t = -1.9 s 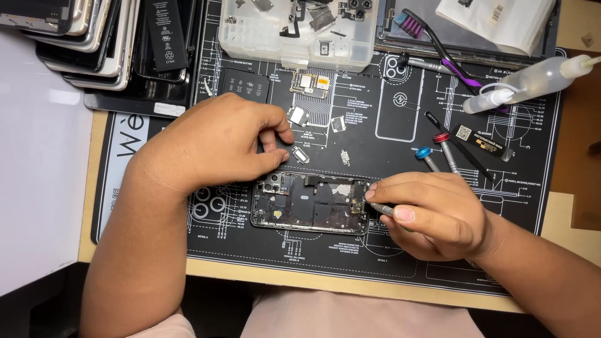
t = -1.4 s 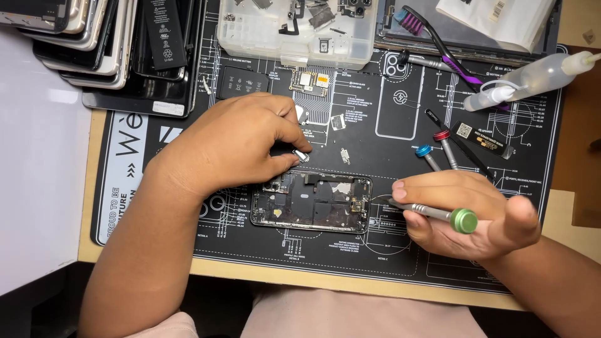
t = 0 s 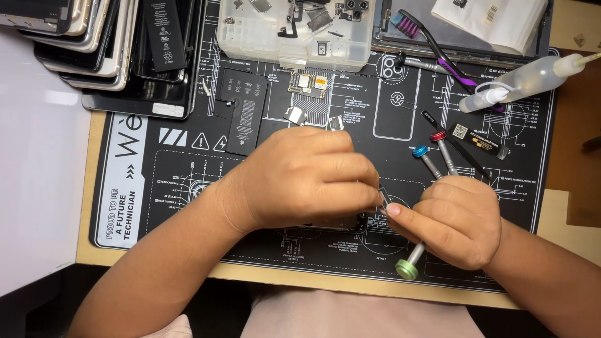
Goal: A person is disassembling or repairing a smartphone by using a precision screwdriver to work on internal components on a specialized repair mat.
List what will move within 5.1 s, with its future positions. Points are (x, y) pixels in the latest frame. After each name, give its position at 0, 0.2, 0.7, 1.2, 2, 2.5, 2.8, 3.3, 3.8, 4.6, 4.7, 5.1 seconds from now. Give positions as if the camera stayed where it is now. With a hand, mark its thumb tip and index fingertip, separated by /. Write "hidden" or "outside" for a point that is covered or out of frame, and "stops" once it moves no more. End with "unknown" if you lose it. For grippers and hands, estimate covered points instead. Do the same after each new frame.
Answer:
opened smartphone chassis: (324, 223) (321, 209) (337, 211) (352, 208) (315, 200) stops
green-capped precision screwdriver: (418, 251) (395, 267) (403, 271) (405, 260) (411, 251) (414, 250) stops
small oblong silver phone component: (384, 198) (367, 213) (369, 214) (375, 208) (373, 200) stops
left hand: (371, 183)/(372, 194) (341, 194)/(338, 166) (316, 236)/(336, 174) (316, 215)/(344, 178) (328, 147)/(325, 155) (365, 115)/(374, 115) (371, 110)/(367, 113) (356, 129)/(355, 126) (388, 104)/(390, 98) (384, 109)/(380, 100) (392, 112)/(381, 96) (386, 124)/(380, 110)
right hand: (391, 212)/(393, 204) (375, 232)/(375, 223) (375, 229)/(380, 224) (378, 224)/(388, 220) (380, 214)/(385, 207) (381, 213)/(385, 204) (385, 207)/(381, 206) stops

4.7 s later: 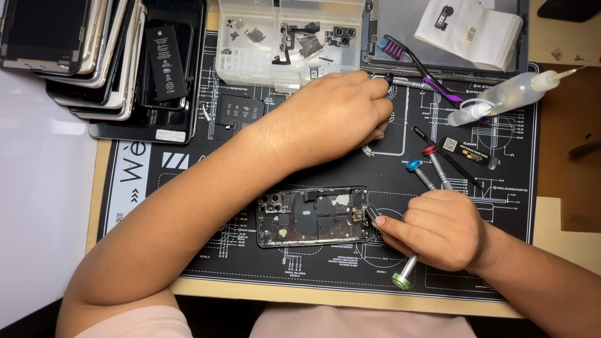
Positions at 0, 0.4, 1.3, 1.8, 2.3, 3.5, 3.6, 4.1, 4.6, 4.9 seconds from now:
opened smartphone chassis: (314, 217) (314, 217) (314, 217) (314, 217) (314, 217) (356, 218) (340, 224) (323, 229) stops
green-capped precision screwdriver: (413, 261) (413, 261) (413, 263) (414, 263) (414, 262) (402, 254) (400, 253) (403, 252) (411, 249) (410, 254)
left hand: (383, 131)/(372, 116) (378, 141)/(372, 127) (359, 158)/(358, 156) (382, 134)/(385, 128) (366, 137)/(371, 132) (349, 211)/(365, 167) (354, 181)/(365, 178) (364, 192)/(367, 197) (364, 192)/(366, 195) (363, 196)/(371, 193)

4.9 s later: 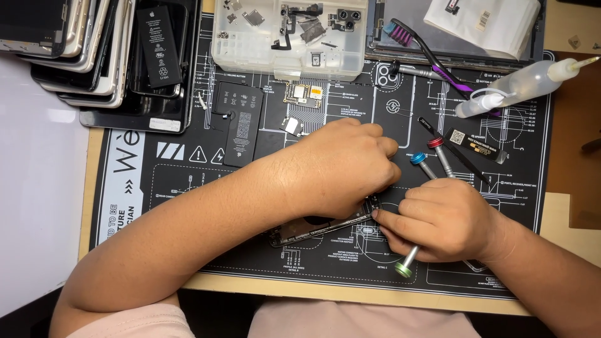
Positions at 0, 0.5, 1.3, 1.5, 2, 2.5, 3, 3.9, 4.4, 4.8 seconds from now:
opened smartphone chassis: (324, 223) (323, 221) (322, 222) (321, 222) (320, 223) (319, 223) (318, 223) (365, 211) (314, 202) (315, 202)
green-capped precision screwdriver: (414, 252) (408, 238) (403, 240) (402, 240) (391, 240) (396, 237) (399, 237) (430, 243) (505, 233) (484, 183)
left hand: (365, 190)/(374, 187) (368, 179)/(383, 167) (358, 197)/(383, 161) (360, 197)/(381, 162) (365, 192)/(374, 165) (363, 197)/(377, 165) (364, 194)/(378, 163) (361, 189)/(377, 164) (338, 252)/(342, 272) (344, 250)/(349, 258)
right hand: (381, 228)/(378, 214) (371, 221)/(373, 196) (368, 220)/(374, 192) (369, 220)/(373, 194) (369, 222)/(374, 202) (369, 220)/(373, 197) (372, 218)/(372, 197) (401, 215)/(398, 202) (510, 244)/(483, 215) (457, 175)/(459, 173)

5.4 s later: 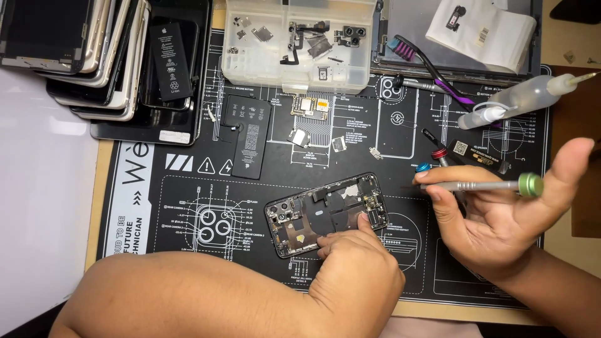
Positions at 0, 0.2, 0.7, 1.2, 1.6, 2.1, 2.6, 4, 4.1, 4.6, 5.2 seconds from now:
green-capped precision screwdriver: (474, 186) (452, 183) (387, 155) (383, 152) (393, 149) (395, 145) (396, 148) (416, 218) stops
right hand: (438, 186)/(578, 163) (424, 193)/(496, 160) (374, 169)/(413, 128) (372, 165)/(406, 125) (384, 161)/(423, 121) (385, 156)/(424, 111) (387, 157)/(427, 114) (403, 222)/(444, 214) (402, 223)/(442, 214) (399, 220)/(438, 210) (401, 221)/(438, 210)

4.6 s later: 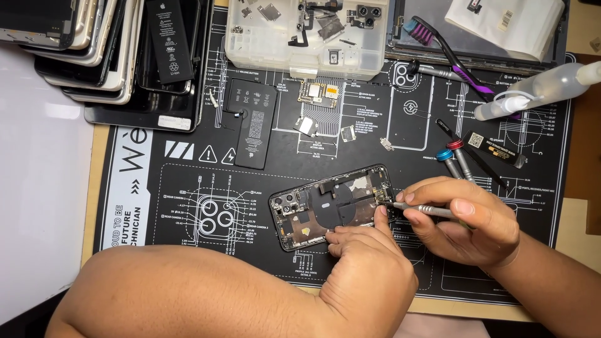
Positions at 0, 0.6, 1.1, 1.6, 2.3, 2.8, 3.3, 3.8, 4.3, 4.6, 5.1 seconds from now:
green-capped precision screwdriver: (430, 210) (429, 210) (429, 208) (429, 208) (429, 206) (424, 210) (423, 209) (436, 202) (454, 175) (468, 159) (520, 149)
left hand: (380, 250)/(380, 208) (380, 248)/(379, 208) (380, 249)/(380, 208) (380, 249)/(380, 209) (380, 250)/(380, 208) (378, 248)/(380, 208) (378, 250)/(380, 208) (380, 249)/(380, 208) (378, 249)/(380, 208) (382, 252)/(379, 211) (398, 164)/(401, 150)
right hand: (412, 214)/(459, 204) (414, 215)/(460, 205) (415, 213)/(461, 200) (416, 213)/(461, 201) (413, 211)/(462, 196) (404, 214)/(454, 202) (405, 214)/(448, 203) (422, 207)/(477, 191) (438, 180)/(502, 149) (456, 157)/(525, 126) (505, 140)/outside

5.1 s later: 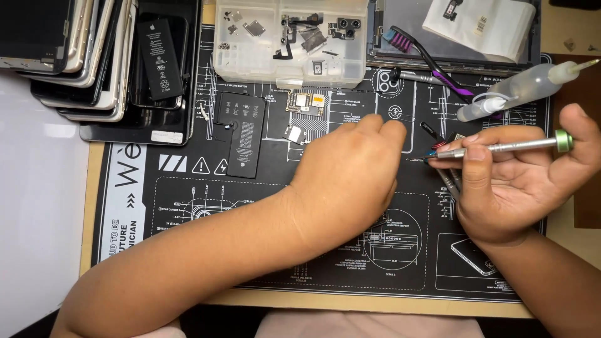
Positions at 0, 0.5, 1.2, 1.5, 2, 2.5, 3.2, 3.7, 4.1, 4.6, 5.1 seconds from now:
green-capped precision screwdriver: (493, 148) (488, 144) (530, 164) (534, 153) (527, 161) (530, 161) (528, 162) (529, 160) (529, 164) (526, 160) (525, 160)
left hand: (383, 168)/(384, 154) (406, 164)/(390, 163) (429, 126)/(416, 141) (442, 165)/(446, 155) (438, 163)/(439, 156) (442, 168)/(439, 160) (439, 168)/(439, 162) (441, 169)/(438, 163) (441, 171)/(434, 167) (442, 167)/(436, 161) (443, 172)/(440, 152)
right hand: (480, 140)/(567, 114) (471, 135)/(552, 107) (539, 158)/outside (567, 146)/(556, 145) (534, 138)/(502, 203) (544, 149)/outside (540, 150)/outside (535, 150)/(598, 156) (533, 165)/(595, 165) (509, 152)/(584, 163) (507, 153)/(590, 160)

